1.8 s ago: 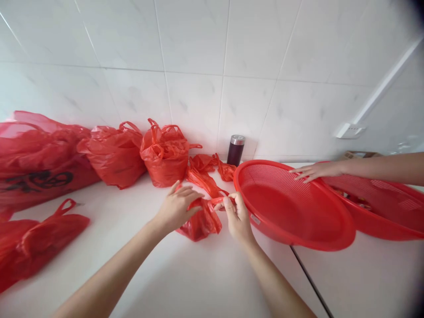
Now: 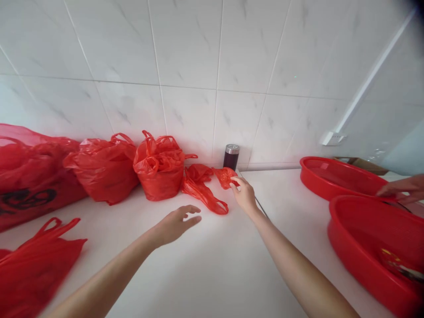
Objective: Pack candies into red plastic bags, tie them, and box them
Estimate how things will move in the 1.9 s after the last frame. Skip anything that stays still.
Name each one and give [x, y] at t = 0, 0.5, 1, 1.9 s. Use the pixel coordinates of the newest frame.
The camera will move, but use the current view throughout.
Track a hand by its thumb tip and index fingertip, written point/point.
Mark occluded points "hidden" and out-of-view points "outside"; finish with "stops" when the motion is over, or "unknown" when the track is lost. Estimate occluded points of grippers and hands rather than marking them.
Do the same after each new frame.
red plastic bag: [226, 178] [242, 224] [248, 230] [258, 295]
red plastic colander basket: [379, 252] [379, 252] outside [302, 202]
left hand: [202, 216]/[201, 213] [183, 198]/[183, 203] [232, 248]/[231, 218] [223, 254]/[233, 246]
right hand: [232, 186]/[229, 182] [277, 243]/[274, 240] [389, 276]/[385, 259] outside/[254, 317]

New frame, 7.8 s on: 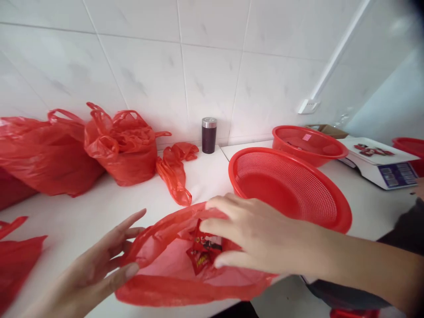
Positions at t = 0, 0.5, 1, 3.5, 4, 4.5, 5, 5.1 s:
red plastic bag: [189, 256] [182, 244] hidden [168, 261] [166, 264] [155, 248] [174, 237] [176, 232]
right hand: [218, 272]/[203, 240] [292, 169]/[279, 173] [246, 156]/[246, 160] [178, 205]/[167, 199] [173, 219]/[180, 222] [170, 227]/[191, 213] [210, 214]/[207, 212] [209, 211]/[206, 208]

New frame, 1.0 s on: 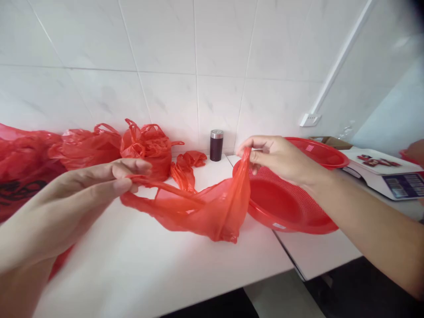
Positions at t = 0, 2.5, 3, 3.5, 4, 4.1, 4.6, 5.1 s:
red plastic bag: hidden [184, 207] [182, 213] [169, 220] [183, 219] [185, 217] [186, 216] [190, 229]
left hand: [134, 176]/[139, 179] [179, 206]/[182, 206] [176, 201]/[183, 199] [148, 210]/[157, 213] [167, 208]/[169, 213] [167, 208]/[171, 212] [170, 208]/[174, 210] [175, 220]/[179, 224]
right hand: [240, 153]/[241, 157] [193, 189]/[185, 186] [189, 199]/[193, 204] [184, 213]/[200, 204] [216, 210]/[213, 207] [215, 208]/[212, 205] [212, 208]/[209, 208] [206, 214]/[209, 208]

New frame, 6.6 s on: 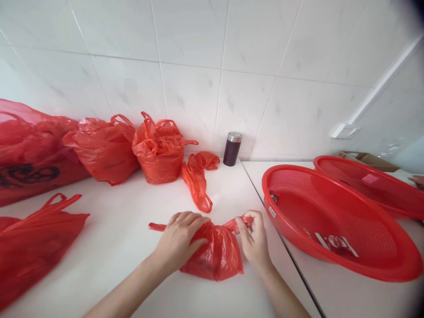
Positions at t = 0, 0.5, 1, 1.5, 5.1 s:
red plastic bag: [213, 251] [168, 232] [118, 211] stops
red plastic bag: [196, 184] [196, 184] [196, 184] [187, 232] [246, 271]
handful of wrapped candies: [335, 244] [335, 244] [335, 244] [335, 244] [298, 214]
right hand: [239, 220]/[244, 222] [251, 216]/[253, 210] [213, 211]/[210, 206] [198, 230]/[192, 229] [274, 206]/[275, 202]

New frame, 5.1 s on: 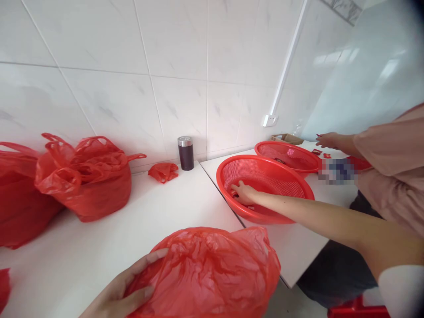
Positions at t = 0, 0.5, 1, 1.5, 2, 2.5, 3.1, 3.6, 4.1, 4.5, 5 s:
red plastic bag: [209, 274] [206, 275] [205, 276] [206, 264] [200, 262] [197, 265] [184, 273] [154, 249] [124, 250] [104, 295] [126, 275]
handful of wrapped candies: [245, 200] [239, 194] [237, 194] [231, 195] [200, 267] [198, 267] [171, 298] hidden hidden hidden hidden
left hand: [153, 280]/[165, 254] [156, 281]/[167, 252] [152, 283]/[163, 255] [160, 270]/[170, 242] [159, 266]/[160, 231] [140, 280]/[145, 259] unknown
right hand: [232, 197]/[234, 193] [233, 188]/[232, 187] unknown

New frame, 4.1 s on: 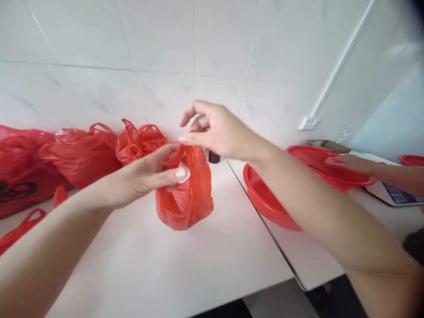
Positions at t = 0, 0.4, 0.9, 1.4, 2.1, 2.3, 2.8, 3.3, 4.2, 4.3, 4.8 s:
red plastic bag: [185, 194] [169, 220] [176, 218] [183, 213] [181, 211] [184, 211] [190, 228] [189, 223] [193, 210] stops
left hand: [186, 164]/[186, 160] [168, 155]/[171, 176] [156, 192]/[164, 195] [162, 187]/[171, 180] [147, 197]/[150, 206] [144, 211]/[144, 227] [176, 198]/[177, 206] [171, 201]/[171, 209] [177, 201]/[178, 209] [177, 200]/[176, 209] [178, 202]/[179, 205]
right hand: [179, 138]/[184, 128] [179, 164]/[179, 159] [180, 180]/[172, 172] [180, 186]/[178, 182] [211, 178]/[210, 188] [222, 179]/[220, 187] [197, 197]/[194, 200] [209, 197]/[208, 198] [211, 191]/[211, 194] [211, 190]/[212, 193] [214, 193]/[214, 193]

